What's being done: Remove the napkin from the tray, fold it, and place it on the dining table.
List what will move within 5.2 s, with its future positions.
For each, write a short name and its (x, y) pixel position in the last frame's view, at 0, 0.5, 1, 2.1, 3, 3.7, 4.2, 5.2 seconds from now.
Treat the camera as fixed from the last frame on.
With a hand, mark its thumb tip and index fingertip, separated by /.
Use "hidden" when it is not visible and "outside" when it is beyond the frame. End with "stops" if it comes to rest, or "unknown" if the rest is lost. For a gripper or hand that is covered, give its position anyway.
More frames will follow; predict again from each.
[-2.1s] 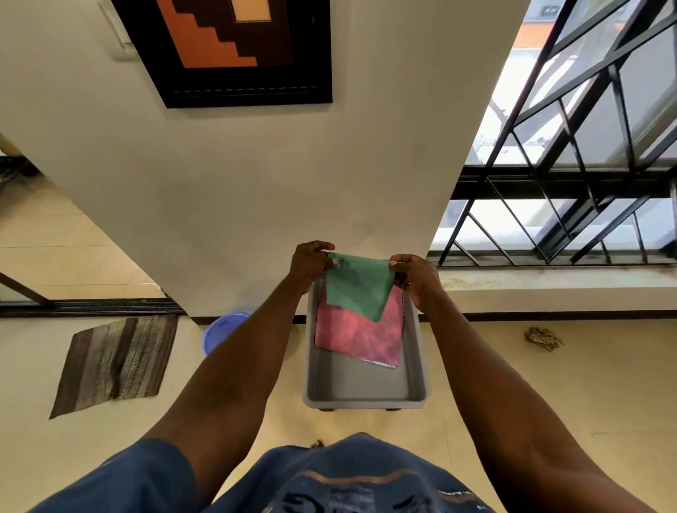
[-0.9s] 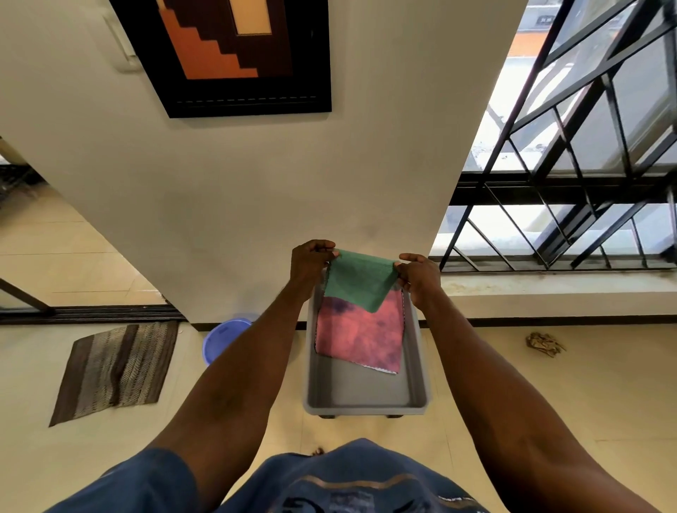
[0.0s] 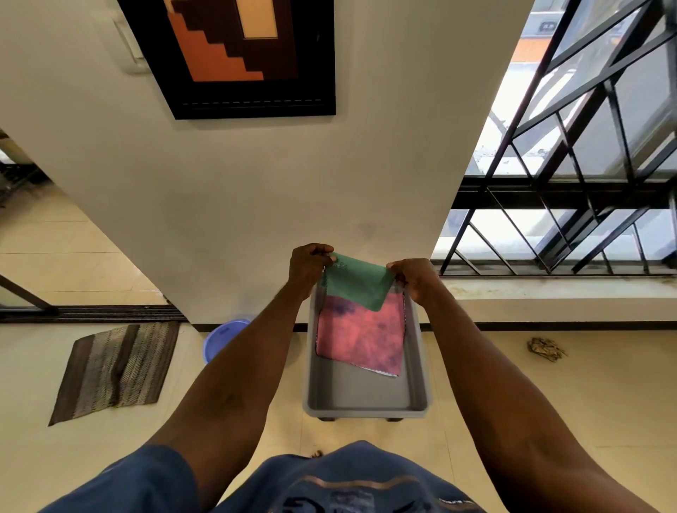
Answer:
teal green napkin: (360, 281) (353, 290) (354, 277) (368, 276) (368, 293) (383, 281) (387, 274) (467, 323)
left hand: (333, 262)/(333, 252) (333, 259)/(333, 249) (329, 256)/(328, 247) (334, 247)/(335, 248) (356, 284)/(360, 284) (360, 274)/(366, 265) (354, 268)/(368, 260) (467, 310)/(469, 316)
right hand: (387, 272)/(388, 269) (383, 281)/(383, 293) (389, 271)/(390, 265) (403, 241)/(398, 256) (384, 297)/(379, 293) (408, 282)/(404, 272) (418, 266)/(408, 268) (464, 333)/(463, 323)

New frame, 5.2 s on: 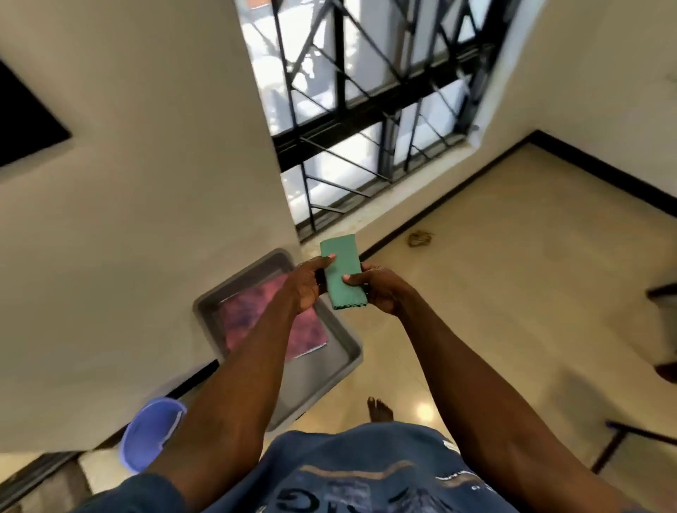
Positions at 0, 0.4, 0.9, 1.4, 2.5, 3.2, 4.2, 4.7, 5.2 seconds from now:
teal green napkin: (343, 272) (400, 334) (532, 468) outside outside hidden outside outside hidden
left hand: (336, 261)/(341, 264) (399, 314)/(406, 317) (553, 450)/(560, 452) outside outside unknown
right hand: (344, 282)/(340, 274) (410, 338)/(398, 339) (546, 487)/(534, 472) outside outside unknown

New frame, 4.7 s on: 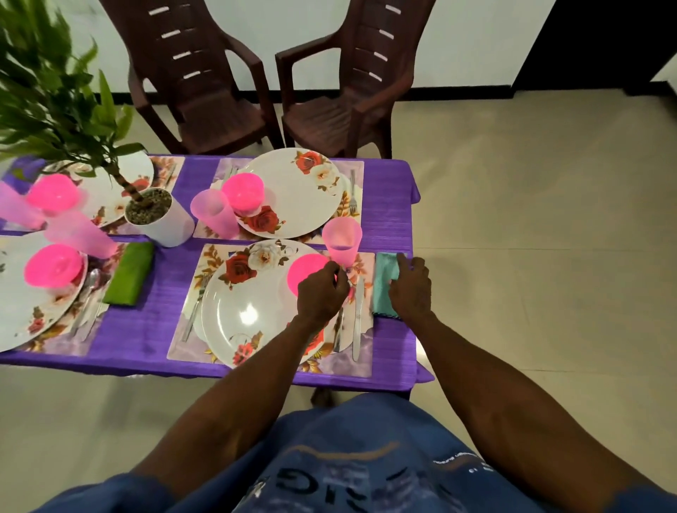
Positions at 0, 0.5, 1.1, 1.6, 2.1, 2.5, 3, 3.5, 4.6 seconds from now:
left hand: (342, 270)/(341, 275) (339, 288)/(335, 288) (236, 350)/(236, 352) (79, 447)/(66, 441) outside outside outside outside outside
right hand: (393, 283)/(403, 260) (395, 292)/(391, 277) (265, 344)/(260, 342) (109, 415)/(102, 411) (0, 446)/(5, 443) outside outside outside outside

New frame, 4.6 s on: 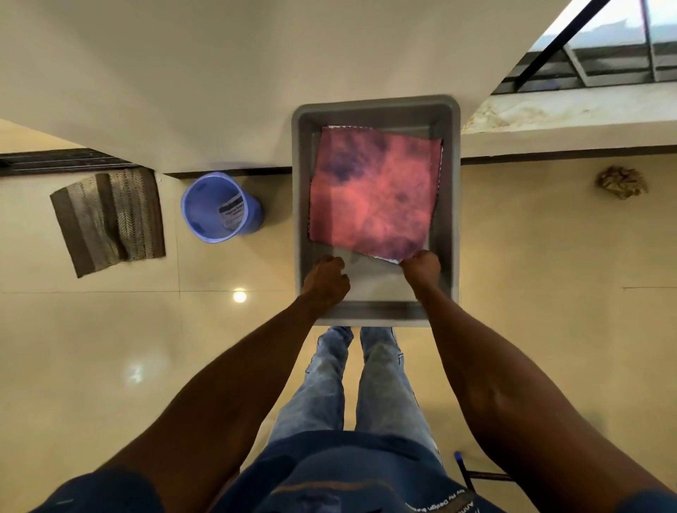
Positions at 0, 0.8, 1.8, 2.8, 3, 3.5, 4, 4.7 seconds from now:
pink and purple napkin: (374, 193) (374, 191) (375, 224) (411, 161) (432, 143) (419, 185) (407, 242) (400, 239)
left hand: (343, 279)/(340, 268) (346, 273)/(343, 264) (322, 198)/(334, 171) (301, 108)/(322, 97) (294, 87)/(331, 67) (354, 137)/(350, 166) (409, 228)/(414, 246) (412, 224)/(427, 225)
right hand: (400, 263)/(403, 266) (413, 249)/(421, 243) (408, 193)/(387, 184) (624, 151)/(600, 147) outside (545, 195)/(561, 181) (433, 253)/(436, 243) (420, 246)/(410, 243)

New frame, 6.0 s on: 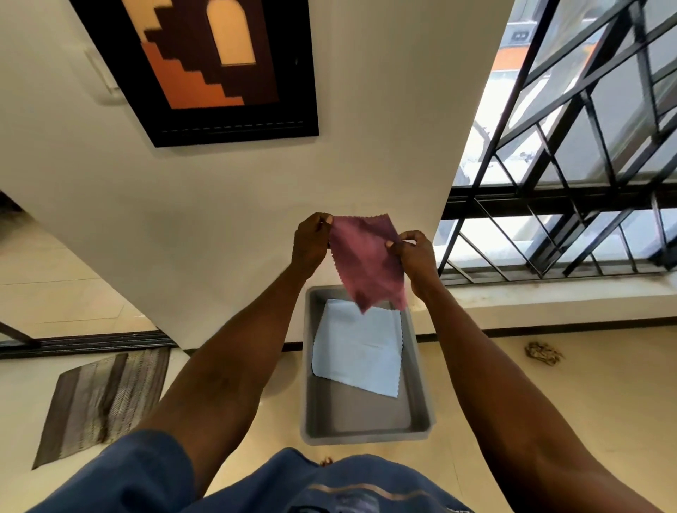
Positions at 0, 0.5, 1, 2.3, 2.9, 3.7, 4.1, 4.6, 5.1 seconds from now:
pink and purple napkin: (367, 260) (366, 246) (389, 220) (368, 292) (358, 293) (369, 288) (369, 286) (374, 285) (362, 294)
left hand: (329, 220)/(333, 226) (331, 172)/(323, 176) (375, 230)/(379, 222) (352, 254)/(361, 258) (337, 271)/(338, 270) (342, 273)/(343, 259) (341, 265)/(343, 258) (347, 250)/(348, 257) (346, 270)/(350, 282)
right hand: (390, 246)/(396, 240) (386, 215)/(378, 200) (399, 191)/(395, 175) (398, 257)/(381, 282) (386, 279)/(389, 265) (399, 280)/(397, 264) (400, 269)/(396, 263) (409, 248)/(404, 262) (383, 295)/(381, 289)

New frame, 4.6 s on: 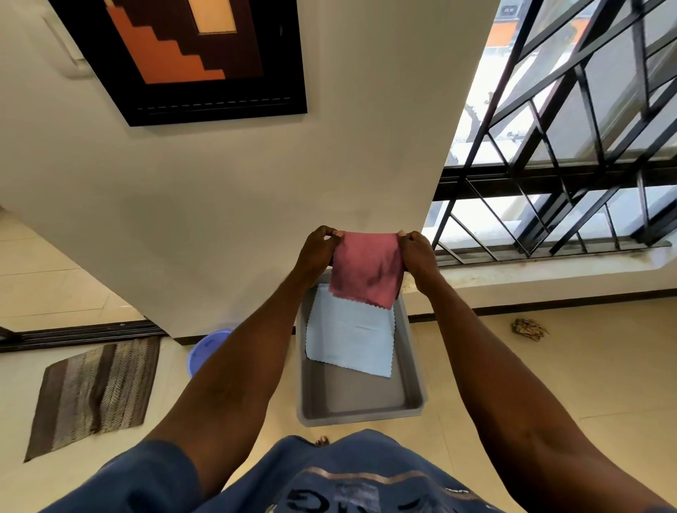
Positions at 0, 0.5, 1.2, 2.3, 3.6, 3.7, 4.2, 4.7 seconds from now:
pink and purple napkin: (367, 269) (356, 278) (363, 283) (391, 285) outside outside outside outside
left hand: (339, 233)/(340, 240) (339, 254)/(343, 266) (345, 283)/(345, 272) (373, 283)/(375, 269) outside outside outside outside
right hand: (402, 229)/(397, 245) (376, 279)/(374, 272) (383, 293)/(379, 279) (415, 294)/(420, 280) outside outside outside outside

